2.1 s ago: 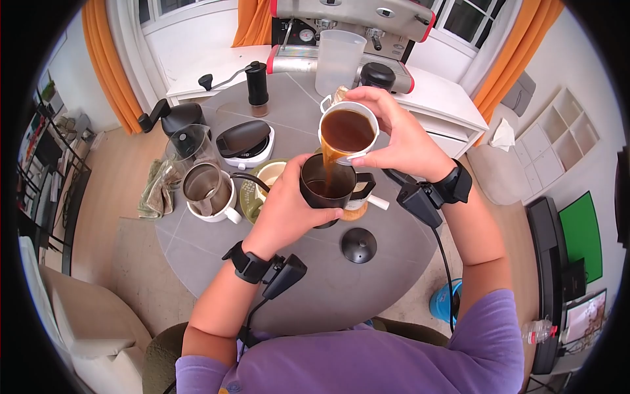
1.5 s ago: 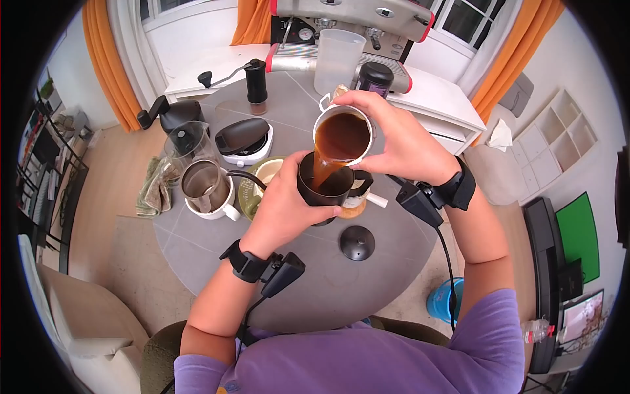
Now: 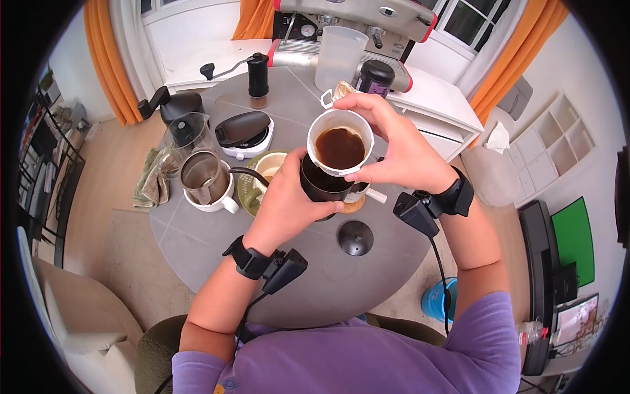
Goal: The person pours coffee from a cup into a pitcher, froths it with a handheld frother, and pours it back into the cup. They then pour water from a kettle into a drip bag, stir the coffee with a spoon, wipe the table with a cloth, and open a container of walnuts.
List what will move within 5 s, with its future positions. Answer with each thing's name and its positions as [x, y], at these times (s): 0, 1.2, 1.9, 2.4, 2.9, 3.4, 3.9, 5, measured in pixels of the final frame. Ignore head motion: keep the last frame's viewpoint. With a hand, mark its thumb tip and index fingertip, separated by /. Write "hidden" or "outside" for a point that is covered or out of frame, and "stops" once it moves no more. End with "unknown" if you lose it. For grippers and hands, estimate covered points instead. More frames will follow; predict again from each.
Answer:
black gooseneck kettle: hidden [325, 187] [326, 185] [328, 180] [316, 218] [313, 232] [303, 239] hidden
round black kettle lid: [354, 237] [354, 237] [354, 237] [354, 237] [354, 237] [354, 237] [356, 239] [304, 238]
white coffee dripper cup: [341, 143] [333, 124] [350, 149] [367, 120] [353, 120] [345, 129] stops
right hand: [350, 174]/[341, 102] [345, 165]/[324, 154] [368, 163]/[342, 116] [378, 146]/[373, 74] [352, 132]/[356, 96] [351, 140]/[353, 104] [357, 241]/[355, 228] [313, 241]/[309, 232]

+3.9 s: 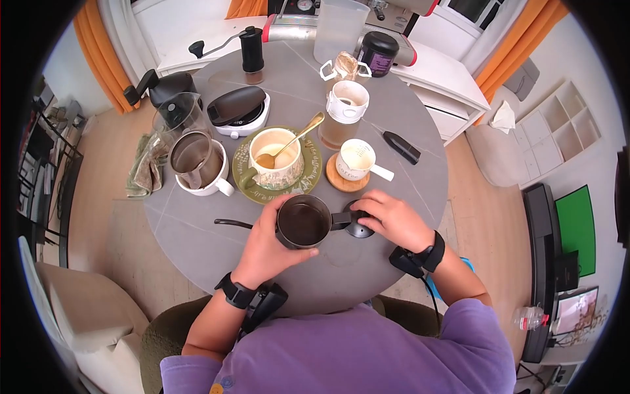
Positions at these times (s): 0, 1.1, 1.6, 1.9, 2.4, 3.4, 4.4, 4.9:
black gooseneck kettle: [303, 223] hidden hidden [302, 227] [307, 232] [336, 244] [436, 125] [441, 119]
round black kettle lid: [360, 221] [303, 223] [302, 224] [305, 225] [310, 227] [342, 228] [438, 105] [443, 99]
right hand: [362, 222]/[360, 209] [314, 226]/[309, 215] [313, 224]/[309, 216] [311, 226]/[306, 217] [312, 224]/[310, 217] [375, 239]/[374, 253] [472, 111]/[472, 127] [475, 105]/[475, 121]

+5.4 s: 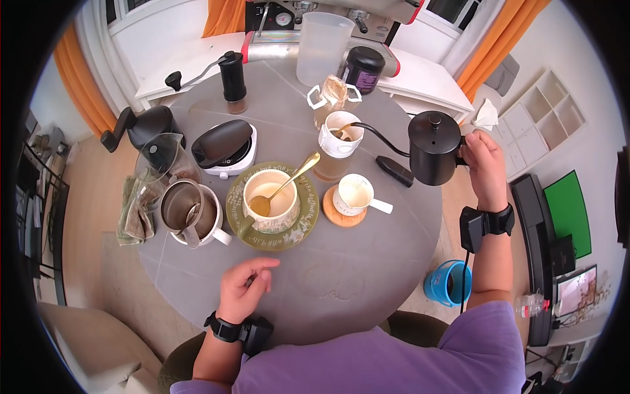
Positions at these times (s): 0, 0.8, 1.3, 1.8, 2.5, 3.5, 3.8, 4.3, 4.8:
black gooseneck kettle: [433, 153] [431, 155] [433, 156] [428, 154] [429, 152] [407, 184] [400, 184] [389, 183] [389, 183]
round black kettle lid: [434, 132] [433, 133] [437, 135] [432, 132] [439, 132] [416, 173] [407, 174] [401, 172] [401, 172]
right hand: [469, 134]/[469, 150] [470, 135]/[469, 151] [472, 135]/[468, 148] [467, 133]/[465, 148] [467, 141]/[466, 156] [438, 187]/[436, 199] [428, 190]/[423, 200] [425, 176]/[422, 172] [405, 178]/[404, 161]

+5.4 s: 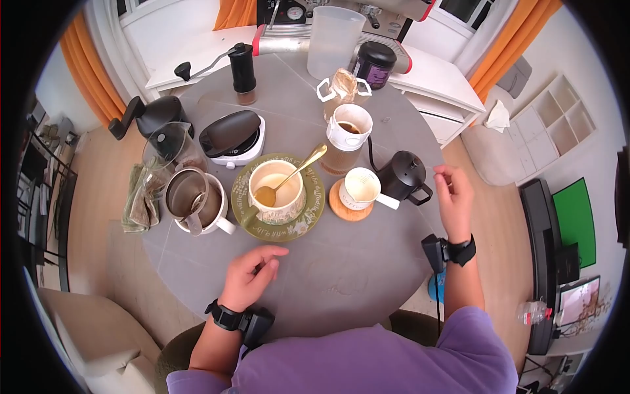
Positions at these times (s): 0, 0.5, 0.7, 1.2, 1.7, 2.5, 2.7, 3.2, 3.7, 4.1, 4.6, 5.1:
white coffee dripper cup: [349, 127] [349, 127] [349, 127] [349, 127] [350, 126] [352, 126] [352, 101] [272, 179] [271, 178] [272, 182] stops
frosted glass tumbler: [340, 160] [340, 160] [340, 160] [340, 160] [340, 160] [340, 160] [340, 160] [340, 160] [340, 160] [340, 160] [338, 149] [337, 127]
left hand: [274, 264]/[282, 252] [251, 242]/[240, 216] [255, 246]/[242, 218] [254, 244]/[241, 216] [253, 245]/[242, 217] [254, 247]/[243, 217] [253, 246]/[242, 216] [253, 246]/[241, 216] [267, 223]/[231, 175] [285, 209]/[244, 151] [278, 207]/[243, 158] [284, 209]/[244, 160]
right hand: [439, 177]/[439, 169] [393, 204]/[396, 192] [382, 209]/[386, 196] [396, 173]/[405, 149] [351, 143]/[346, 98] [352, 138]/[353, 98] [347, 121]/[354, 72] [275, 200]/[264, 152] [274, 200]/[262, 143] [280, 212]/[264, 151] [351, 163]/[338, 116] [350, 143]/[343, 97]

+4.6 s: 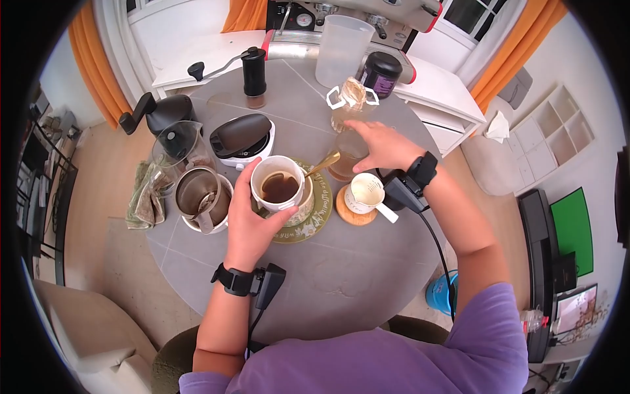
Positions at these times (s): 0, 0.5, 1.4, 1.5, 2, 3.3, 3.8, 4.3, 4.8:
frosted glass tumbler: [348, 155] [348, 133] [362, 261] [362, 260] [365, 259] [407, 173] [398, 174] [397, 173] [386, 170]
right hand: [358, 169]/[347, 123] [359, 149]/[354, 105] [367, 280]/[366, 232] [365, 280]/[368, 228] [355, 283]/[374, 231] [410, 199]/[416, 146] [408, 197]/[405, 150] [410, 186]/[395, 150] [402, 187]/[385, 149]

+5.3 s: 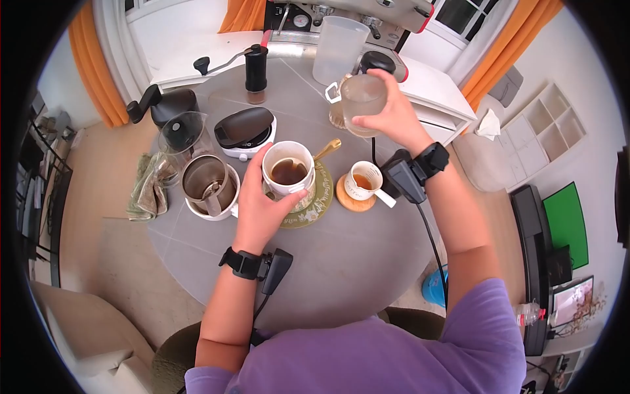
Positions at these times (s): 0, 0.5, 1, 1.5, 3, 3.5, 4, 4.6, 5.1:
black gooseneck kettle: [393, 180] [393, 180] [393, 180] [393, 180] [393, 180] [393, 180] [393, 180] [427, 160] [452, 153]
round black kettle lid: [410, 164] [410, 164] [410, 164] [410, 164] [410, 164] [410, 164] [410, 164] [438, 151] [454, 140]
white coffee dripper cup: [288, 168] [289, 169] [288, 168] [292, 167] [348, 122] [346, 122] [350, 122] [350, 122] [356, 124]
frosted glass tumbler: [363, 104] [337, 131] [336, 143] [335, 155] stops
left hand: [302, 192]/[269, 145] [302, 193]/[270, 145] [300, 195]/[269, 145] [306, 193]/[273, 144] [265, 184]/[258, 152] [267, 182]/[259, 152] [267, 187]/[259, 158] [272, 188]/[263, 163] [345, 139]/[334, 89]
right hand: [357, 120]/[373, 73] [337, 149]/[338, 106] [337, 157]/[340, 119] [319, 184]/[303, 125] [346, 136]/[346, 98] [350, 136]/[346, 96] [426, 179]/[422, 178] [453, 164]/[446, 179] [468, 149]/[462, 162]

